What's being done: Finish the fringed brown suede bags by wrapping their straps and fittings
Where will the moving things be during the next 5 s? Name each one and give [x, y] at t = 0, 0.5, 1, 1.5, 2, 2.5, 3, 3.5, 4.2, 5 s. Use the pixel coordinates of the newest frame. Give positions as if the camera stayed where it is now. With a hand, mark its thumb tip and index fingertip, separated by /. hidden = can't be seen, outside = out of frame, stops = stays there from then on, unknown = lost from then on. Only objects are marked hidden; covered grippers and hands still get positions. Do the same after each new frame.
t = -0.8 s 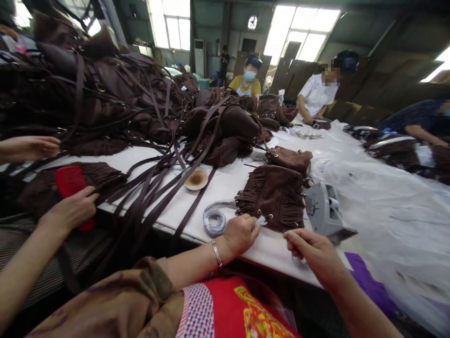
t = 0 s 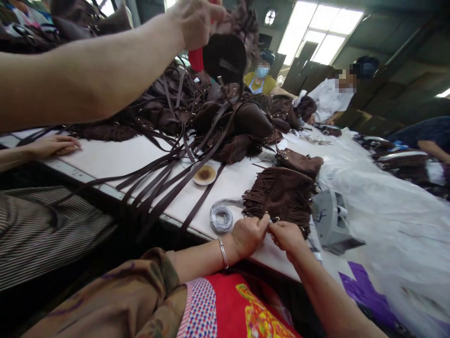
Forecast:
small white wrapping paper: [267, 218] [268, 225] [267, 225] [263, 228] [264, 230] [266, 230] [265, 225] stops
left hand: [264, 229]/[264, 224] [265, 230]/[260, 231] [264, 226]/[265, 232] [266, 224]/[268, 226] [266, 232]/[265, 233] [264, 239]/[264, 247] [266, 233]/[263, 244] [262, 232]/[256, 241] [262, 233]/[257, 242] [254, 239]/[254, 237]
right hand: [266, 224]/[271, 234] [271, 227]/[272, 216] [268, 226]/[276, 217] [276, 230]/[277, 232] [271, 224]/[272, 232] [266, 236]/[263, 242] [268, 235]/[263, 236] [356, 226]/[353, 232] [349, 250]/[351, 255] [259, 230]/[262, 240]

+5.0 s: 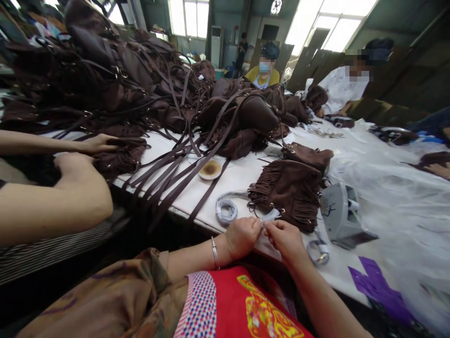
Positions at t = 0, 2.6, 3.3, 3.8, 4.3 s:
small white wrapping paper: [269, 218] [263, 222] [272, 229] [279, 234] [269, 227]
left hand: [258, 230]/[259, 228] [270, 192]/[260, 191] [271, 202]/[263, 191] [270, 200]/[267, 189] [257, 203]/[267, 184]

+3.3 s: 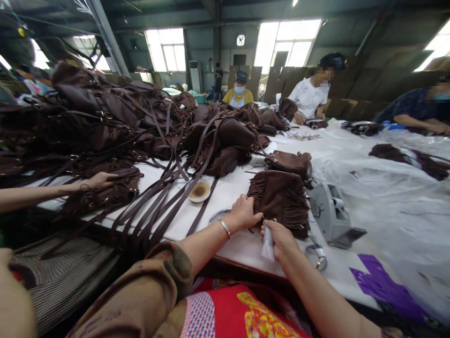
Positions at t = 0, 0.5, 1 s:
small white wrapping paper: [268, 243] [276, 247] [266, 240]
left hand: [262, 215]/[253, 204] [260, 213]/[256, 202] [249, 218]/[256, 197]
right hand: [263, 220]/[265, 223] [268, 230]/[272, 234] [286, 228]/[281, 213]

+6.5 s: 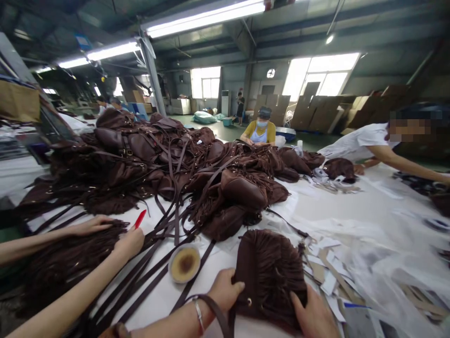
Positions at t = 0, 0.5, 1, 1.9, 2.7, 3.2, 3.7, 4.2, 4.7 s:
fringed brown suede bag with loose strap: [270, 276] [265, 304] outside [265, 303] [262, 314] [259, 323] [265, 320] outside outside
left hand: [245, 284]/[244, 282] outside/[209, 328] outside outside unknown
right hand: [296, 292]/[299, 286] [311, 331]/[323, 329] outside/[236, 326] [246, 311]/[246, 294] unknown

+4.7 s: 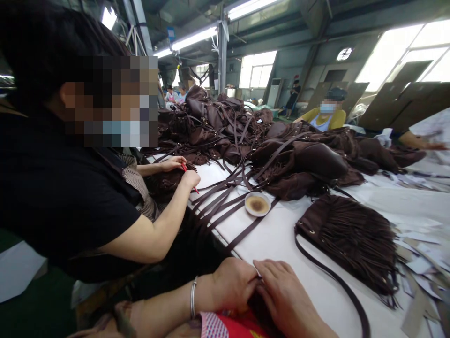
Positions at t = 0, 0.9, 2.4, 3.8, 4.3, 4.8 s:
fringed brown suede bag with loose strap: [348, 242] [353, 235] [351, 233] [364, 245] [365, 246] [363, 252]
left hand: [255, 281]/[253, 285] [249, 263]/[243, 270] [265, 197]/[268, 193] [222, 314]/[219, 321] unknown
right hand: [271, 282]/[261, 266] [294, 270]/[287, 259] [296, 252]/[292, 250] [264, 273]/[254, 261] [262, 306]/[253, 307] [256, 266]/[254, 274]

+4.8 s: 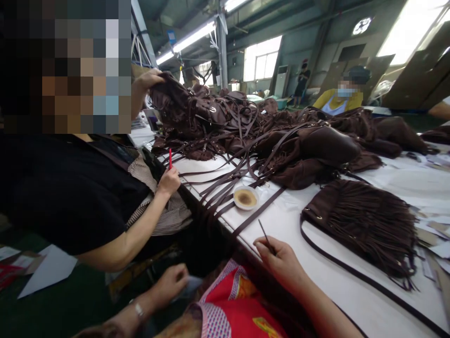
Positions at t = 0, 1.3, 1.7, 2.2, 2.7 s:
fringed brown suede bag with loose strap: [362, 227] [342, 215] [341, 209] [353, 215] [355, 218]
long clear plastic sleeve: hidden [242, 251] [242, 251] [286, 244] [269, 249]
left hand: [206, 276]/[200, 282] [251, 219]/[249, 208] [254, 206]/[253, 204] [288, 236]/[287, 236] [270, 213]/[266, 232]
right hand: [256, 245]/[255, 253] [284, 239]/[288, 253] [287, 237]/[290, 249] [289, 241]/[290, 254] [291, 247]/[293, 262]

